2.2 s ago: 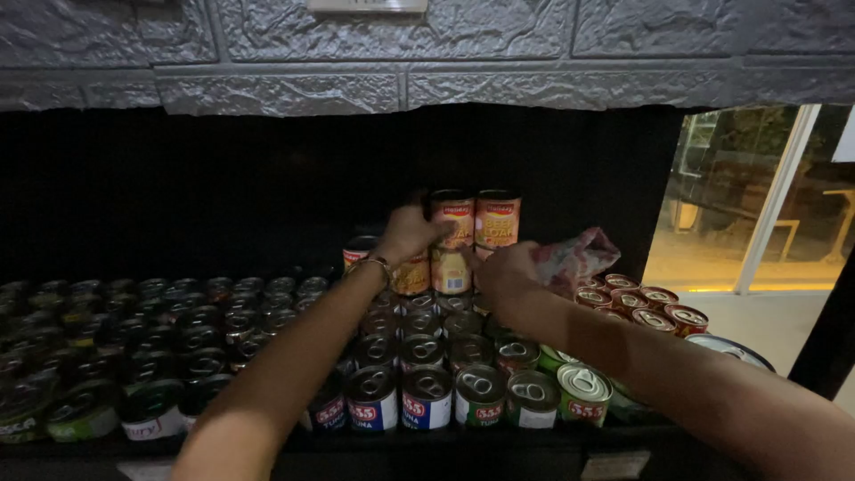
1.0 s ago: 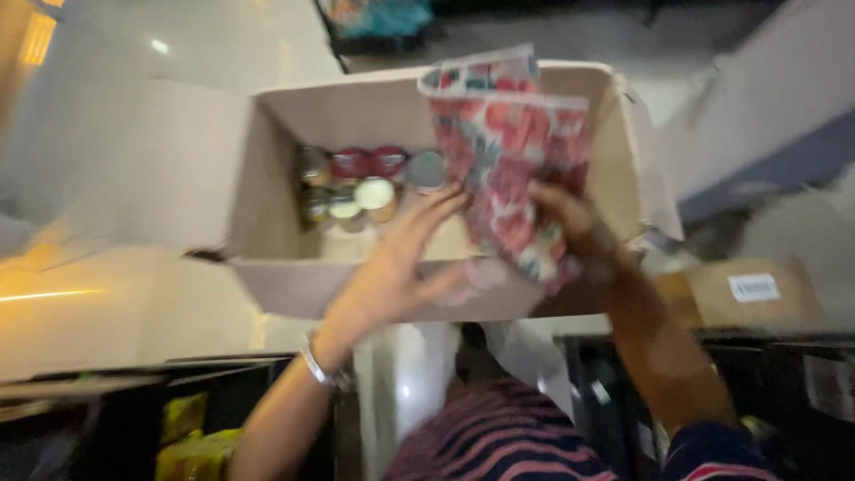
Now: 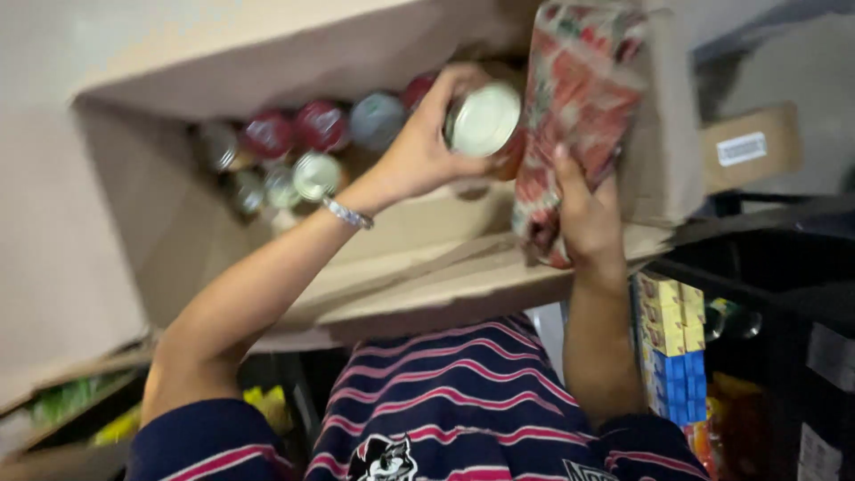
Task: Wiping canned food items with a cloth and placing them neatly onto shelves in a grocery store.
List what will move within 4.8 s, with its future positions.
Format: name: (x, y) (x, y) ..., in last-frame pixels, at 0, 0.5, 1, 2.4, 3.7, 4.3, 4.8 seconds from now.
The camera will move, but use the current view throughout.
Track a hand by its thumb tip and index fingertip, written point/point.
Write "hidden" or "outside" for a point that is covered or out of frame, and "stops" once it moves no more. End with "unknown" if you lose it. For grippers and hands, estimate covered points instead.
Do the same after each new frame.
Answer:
floral cloth: (577, 114) (389, 194) (199, 419) outside outside outside outside
orange Holiday can: (486, 126) (183, 224) outside outside outside outside outside
left hand: (495, 162)/(484, 74) (235, 250)/(112, 193) outside outside outside outside outside
right hand: (560, 159)/(568, 126) (416, 239)/(384, 217) (326, 438)/(294, 432) outside outside outside outside

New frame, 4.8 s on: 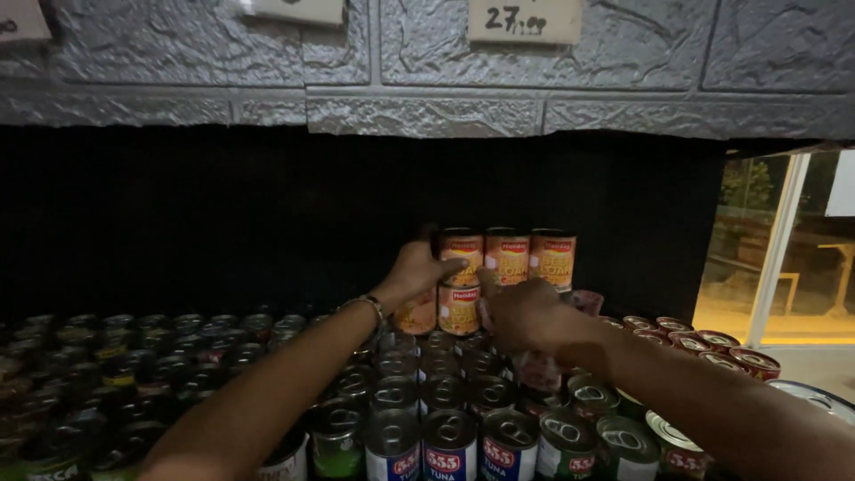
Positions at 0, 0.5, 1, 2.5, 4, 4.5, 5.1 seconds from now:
floral cloth: (554, 341) (563, 338) outside hidden hidden hidden outside
left hand: (462, 264)/(453, 256) (454, 293)/(439, 259) outside outside unknown
right hand: (503, 325)/(490, 265) (522, 346)/(539, 295) outside unknown

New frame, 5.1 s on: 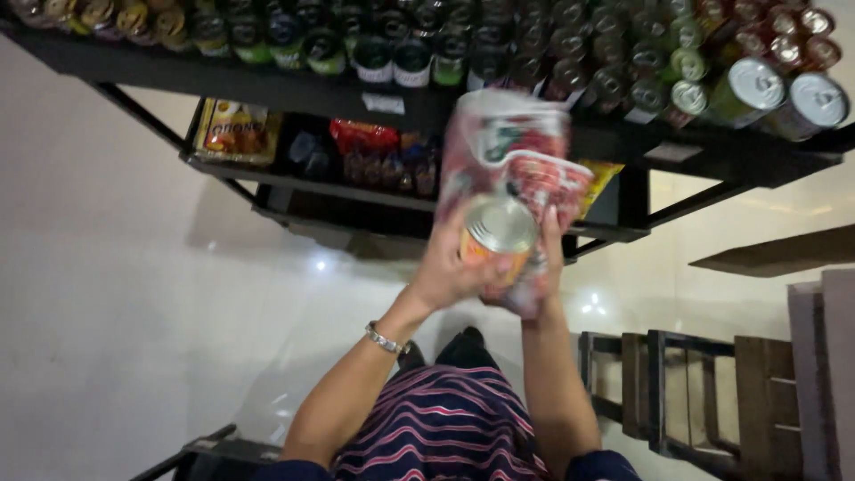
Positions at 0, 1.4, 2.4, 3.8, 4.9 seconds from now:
floral cloth: (510, 167) (539, 124) (698, 5) (668, 32) outside
orange Holiday can: (497, 238) (534, 195) outside outside outside
left hand: (510, 263)/(500, 204) (522, 186)/(524, 159) outside outside outside
right hand: (555, 211)/(514, 193) (569, 156)/(573, 111) (607, 11)/outside (612, 54)/(615, 55) outside

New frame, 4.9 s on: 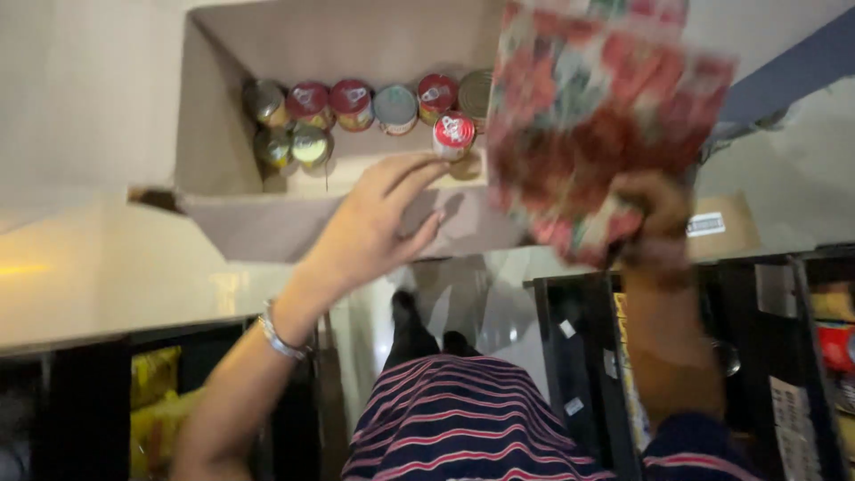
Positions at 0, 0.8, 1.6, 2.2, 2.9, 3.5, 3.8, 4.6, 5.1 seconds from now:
floral cloth: (594, 127) (547, 77) (519, 13) (291, 226) outside outside outside outside outside
orange Holiday can: hidden hidden (463, 32) (195, 345) outside outside outside outside outside
left hand: (438, 219)/(443, 160) (551, 171)/(564, 149) (469, 54)/outside (240, 339)/(131, 378) outside outside outside outside outside
right hand: (620, 205)/(607, 190) (548, 114)/(543, 81) (522, 67)/(501, 44) (343, 287)/(306, 257) outside outside outside outside outside

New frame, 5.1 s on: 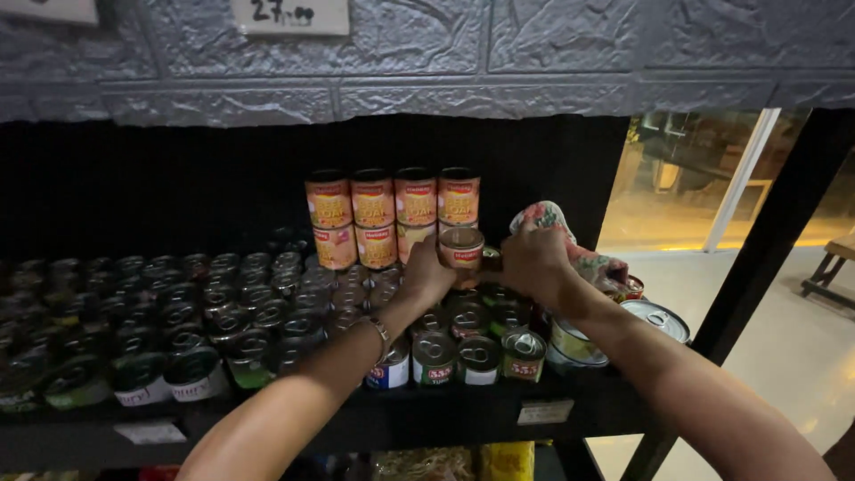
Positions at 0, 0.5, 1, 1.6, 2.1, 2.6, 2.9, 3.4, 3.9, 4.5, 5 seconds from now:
floral cloth: (568, 247) (573, 249) outside hidden hidden hidden hidden hidden hidden outside outside
left hand: (474, 269)/(456, 237) (472, 267)/(466, 239) outside unknown
right hand: (474, 285)/(525, 256) (511, 268)/(515, 237) outside unknown

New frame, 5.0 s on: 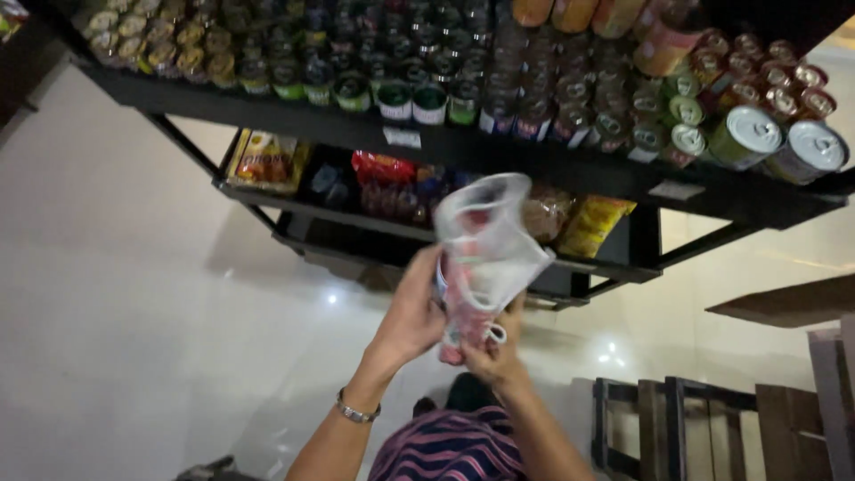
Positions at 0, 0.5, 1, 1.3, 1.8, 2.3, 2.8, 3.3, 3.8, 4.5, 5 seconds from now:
floral cloth: (484, 261) (519, 149) (532, 54) (543, 56) (585, 62) (580, 63) (568, 187) outside outside outside outside
red-lidded pull-tab can: (448, 281) (469, 144) (446, 49) outside outside outside hidden hidden hidden hidden hidden
left hand: (472, 303)/(446, 237) (478, 188)/(466, 125) (456, 79)/(444, 18) (462, 10)/outside outside outside (531, 202)/(556, 158) outside outside outside outside
right hand: (459, 337)/(469, 290) (514, 216)/(520, 182) (532, 113)/(540, 52) (521, 72)/(538, 31) (525, 78)/(527, 74) (532, 72)/(545, 65) (515, 251)/(531, 238) outside outside outside outside

